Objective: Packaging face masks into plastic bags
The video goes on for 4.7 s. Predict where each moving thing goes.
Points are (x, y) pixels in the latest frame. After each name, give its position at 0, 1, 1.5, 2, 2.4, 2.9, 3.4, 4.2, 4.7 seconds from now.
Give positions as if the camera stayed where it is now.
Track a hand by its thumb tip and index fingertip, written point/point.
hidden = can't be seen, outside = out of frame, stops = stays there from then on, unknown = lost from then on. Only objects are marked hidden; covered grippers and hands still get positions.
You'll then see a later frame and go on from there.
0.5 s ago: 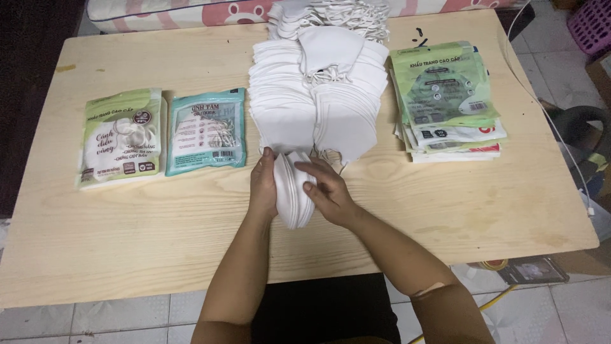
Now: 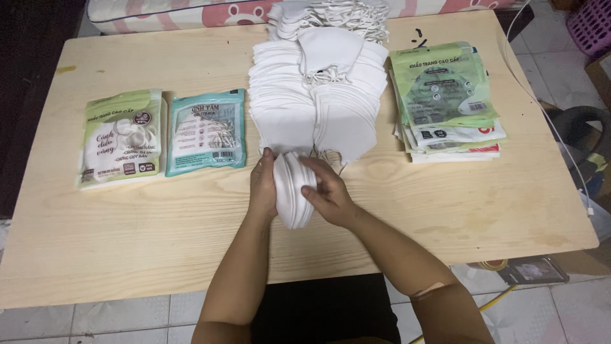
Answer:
small stack of white face masks: (294, 189) (301, 179) (308, 156) (317, 163) (286, 147) (238, 133) (219, 135) (287, 224) (391, 192)
light green plastic mask bag: (442, 84) (442, 84) (442, 84) (442, 84) (442, 84) (447, 86) (453, 92) (299, 182) (293, 205)
left hand: (268, 147)/(282, 159) (277, 154)/(266, 140) (307, 177)/(303, 165) (304, 182)/(305, 165) (293, 165)/(286, 146) (257, 155)/(254, 141) (247, 162)/(245, 144) (279, 247)/(272, 268) (351, 208)/(326, 175)
right hand: (302, 185)/(299, 158) (318, 169)/(320, 145) (335, 170)/(334, 147) (338, 175)/(335, 157) (379, 146)/(373, 131) (457, 129)/(452, 123) (468, 136)/(467, 139) (323, 222)/(312, 216) (387, 198)/(395, 178)

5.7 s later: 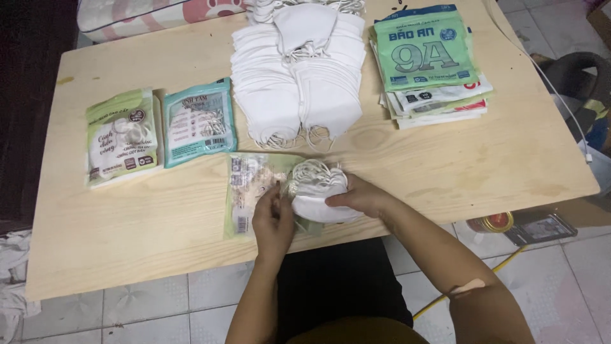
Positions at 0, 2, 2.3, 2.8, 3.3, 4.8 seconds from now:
small stack of white face masks: (321, 193) (274, 201) (271, 201) (269, 210) (247, 210) (167, 120)
light green plastic mask bag: (269, 193) (282, 204) (283, 203) (282, 211) (243, 196) (164, 114)
left hand: (285, 202)/(281, 191) (330, 250)/(317, 214) (333, 255)/(313, 218) (299, 251)/(306, 241) (186, 190)/(190, 190) (186, 154)/(185, 148)
right hand: (326, 197)/(324, 182) (318, 188)/(309, 182) (324, 235)/(309, 216) (352, 200)/(338, 184) (273, 219)/(270, 197) (291, 129)/(289, 114)

